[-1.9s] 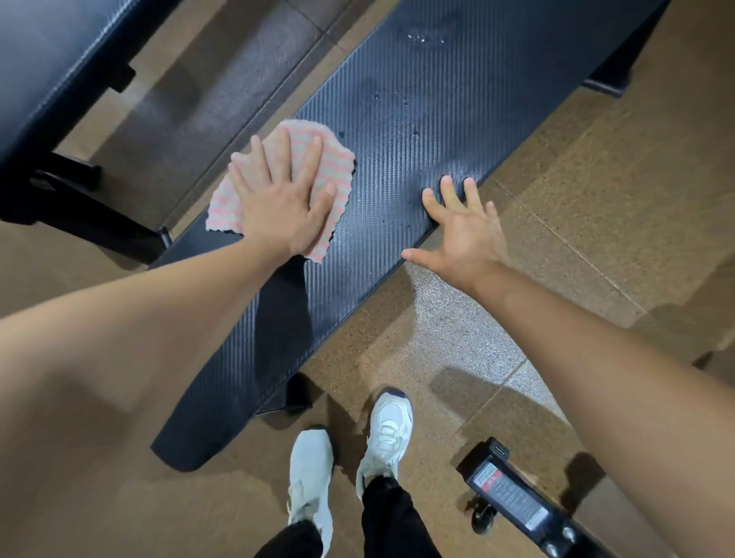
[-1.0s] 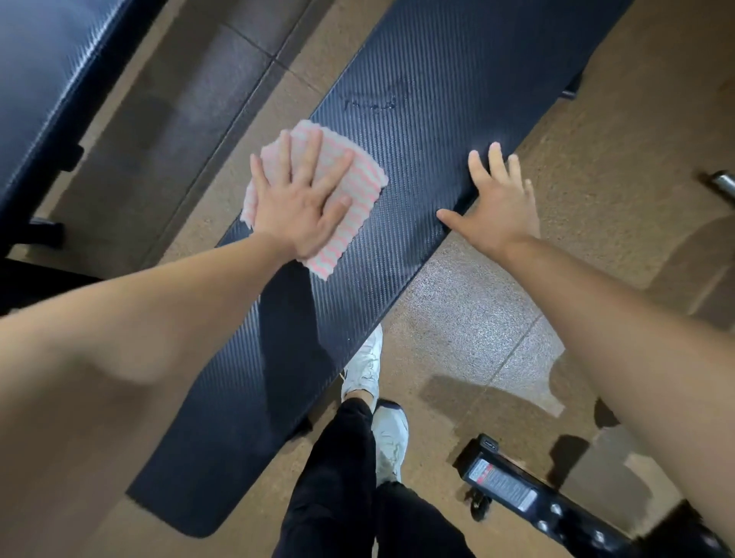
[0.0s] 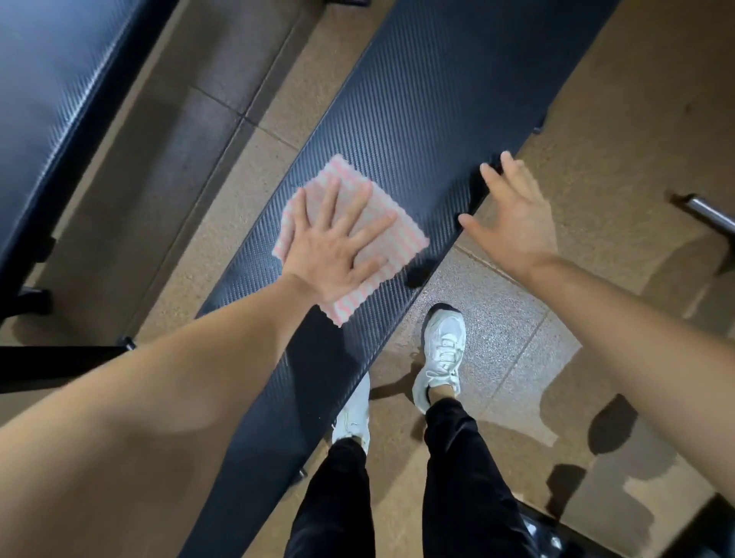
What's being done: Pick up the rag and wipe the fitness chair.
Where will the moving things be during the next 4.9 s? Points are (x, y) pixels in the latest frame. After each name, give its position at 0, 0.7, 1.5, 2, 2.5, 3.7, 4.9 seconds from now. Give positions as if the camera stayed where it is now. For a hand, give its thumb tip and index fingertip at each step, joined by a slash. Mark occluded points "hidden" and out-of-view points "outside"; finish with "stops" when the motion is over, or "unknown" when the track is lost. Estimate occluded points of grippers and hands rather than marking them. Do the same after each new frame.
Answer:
pink striped rag: (348, 236) (410, 222) (392, 92) (458, 129) outside outside outside
left hand: (381, 255)/(388, 210) (466, 237)/(461, 192) (418, 80)/(407, 31) (513, 156)/(517, 109) outside outside outside
right hand: (465, 216)/(487, 167) (495, 192)/(487, 154) (534, 102)/(566, 52) (552, 94)/(559, 54) (558, 89)/(558, 55) outside outside

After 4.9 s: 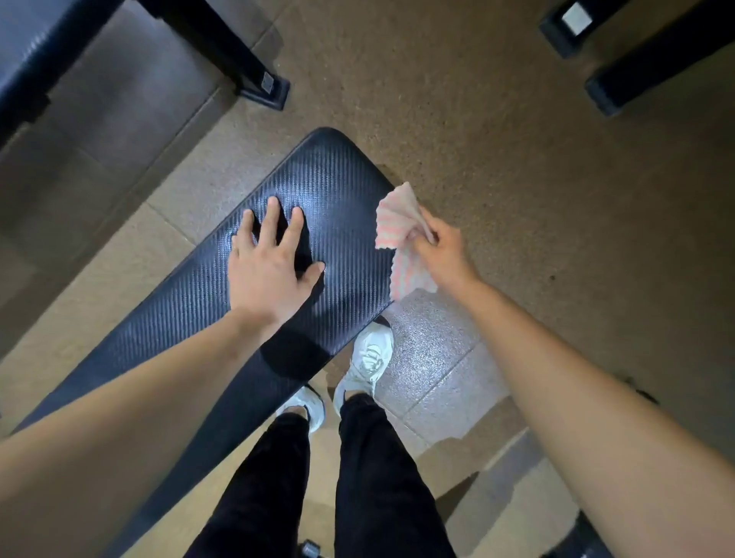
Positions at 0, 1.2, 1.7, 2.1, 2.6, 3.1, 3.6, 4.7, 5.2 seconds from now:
pink striped rag: (403, 236) (380, 172) (276, 133) (254, 177) (166, 268) (114, 329) (51, 388) outside outside
left hand: (318, 263)/(292, 210) (312, 265)/(289, 210) (301, 269)/(291, 208) (241, 289)/(214, 250) (157, 351)/(105, 359) (118, 401)/(85, 383) (33, 485)/outside (16, 541)/outside outside
right hand: (412, 235)/(406, 219) (354, 138)/(375, 185) (268, 118)/(287, 152) (238, 157)/(263, 186) (147, 263)/(181, 276) (85, 329)/(120, 334) (19, 382)/(52, 402) outside outside

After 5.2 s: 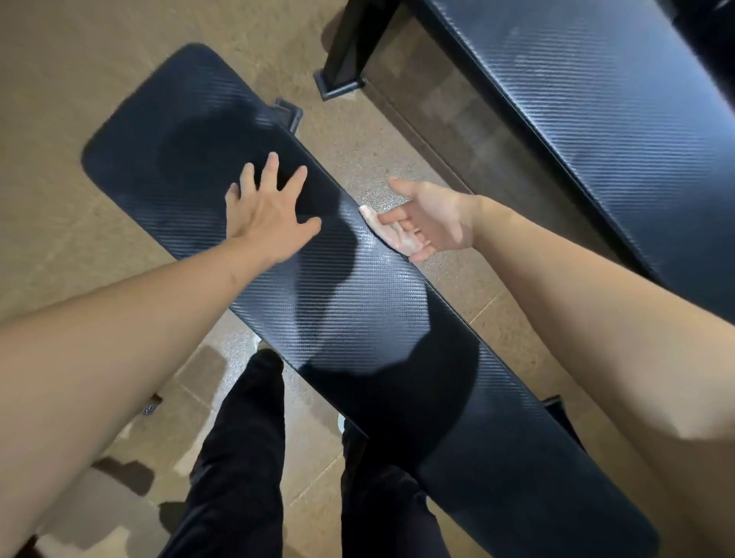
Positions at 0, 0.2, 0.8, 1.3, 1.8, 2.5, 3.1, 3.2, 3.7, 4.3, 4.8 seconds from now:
pink striped rag: (390, 234) (371, 212) (295, 128) (223, 54) (167, 41) (138, 50) (137, 59) (134, 65) (86, 123) (95, 196) (152, 249)
left hand: (319, 218)/(298, 165) (295, 176)/(272, 124) (251, 176)/(237, 117) (177, 163)/(145, 113) (183, 171)/(146, 115) (143, 70)/(148, 63) (135, 46)/(149, 71) (135, 57)/(141, 75) (77, 117)/(93, 130) (66, 165)/(120, 206) (124, 215)/(170, 254)
right hand: (389, 185)/(376, 233) (368, 159)/(360, 209) (280, 84)/(280, 128) outside/(210, 51) outside/(174, 53) outside/(118, 7) (185, 109)/(213, 86) (185, 117)/(213, 88) (190, 134)/(218, 94) (202, 158)/(218, 110) (295, 274)/(310, 231)

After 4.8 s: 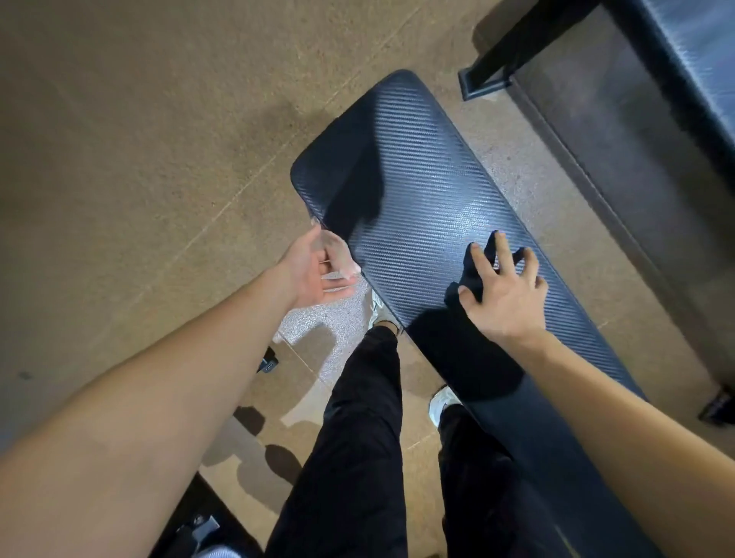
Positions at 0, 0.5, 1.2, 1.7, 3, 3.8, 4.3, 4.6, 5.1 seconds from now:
pink striped rag: (336, 253) (390, 320) (443, 389) (492, 452) outside outside outside outside outside
left hand: (324, 224)/(346, 257) (383, 296)/(398, 321) (435, 371)/(448, 384) (485, 436)/(502, 449) outside outside outside outside outside
right hand: (463, 293)/(479, 253) (503, 349)/(521, 303) (555, 463)/(601, 431) (558, 477)/(592, 441) outside outside outside outside outside

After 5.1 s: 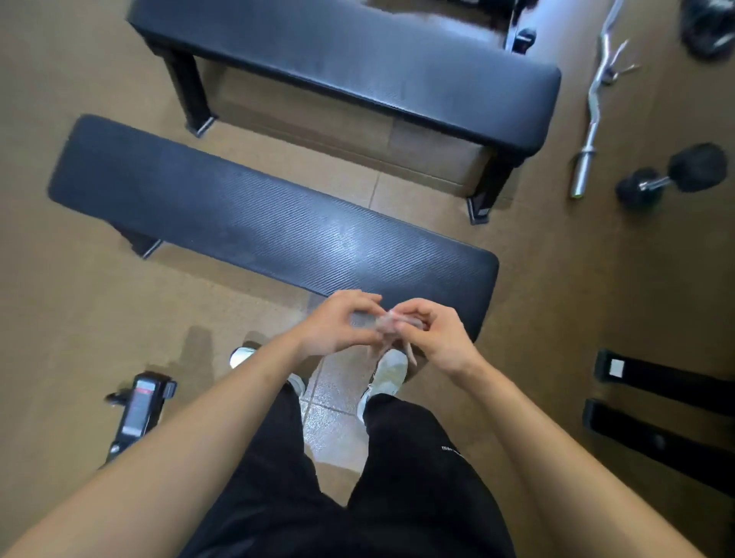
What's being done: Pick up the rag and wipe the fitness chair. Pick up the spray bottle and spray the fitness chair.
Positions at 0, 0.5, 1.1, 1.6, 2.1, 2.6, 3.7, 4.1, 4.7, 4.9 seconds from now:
pink striped rag: (390, 328) (199, 299) outside outside outside outside outside outside outside outside
left hand: (382, 342)/(384, 322) (77, 307)/(81, 302) outside outside outside outside outside outside outside outside
right hand: (392, 327)/(392, 319) (104, 273)/(94, 269) outside outside outside outside outside outside outside outside

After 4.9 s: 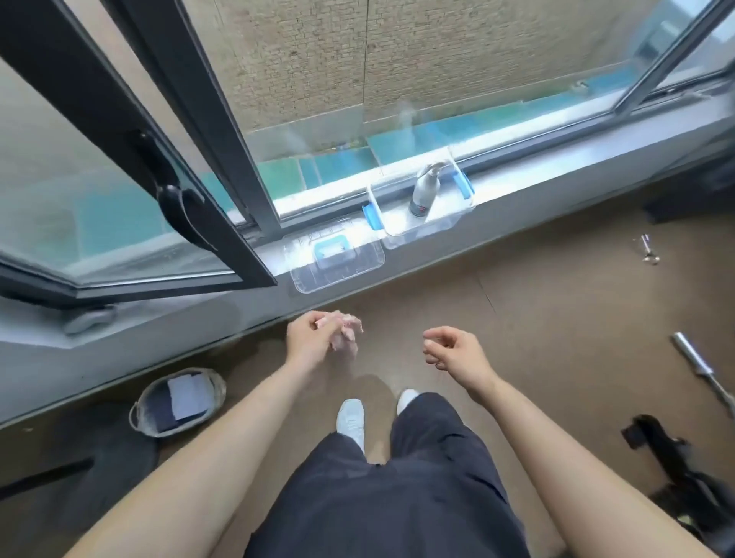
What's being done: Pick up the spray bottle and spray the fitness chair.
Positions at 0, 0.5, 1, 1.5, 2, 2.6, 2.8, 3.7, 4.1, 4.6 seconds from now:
pink striped rag: (342, 331) (330, 255) (344, 240) (341, 236) (341, 236) (341, 236) (341, 236) hidden hidden hidden
white and teal spray bottle: (425, 190) (425, 190) (424, 188) (431, 168) (456, 210) (521, 427) outside outside outside outside
left hand: (340, 323)/(338, 323) (330, 224)/(331, 227) (347, 213)/(347, 211) (419, 175)/(398, 150) (434, 209)/(438, 191) (472, 410)/(495, 388) (500, 556)/(516, 522) outside outside outside
right hand: (430, 348)/(426, 342) (431, 193)/(432, 175) (435, 170)/(433, 173) (471, 129)/(470, 132) (516, 163)/(514, 160) (621, 438)/(630, 453) outside outside outside outside

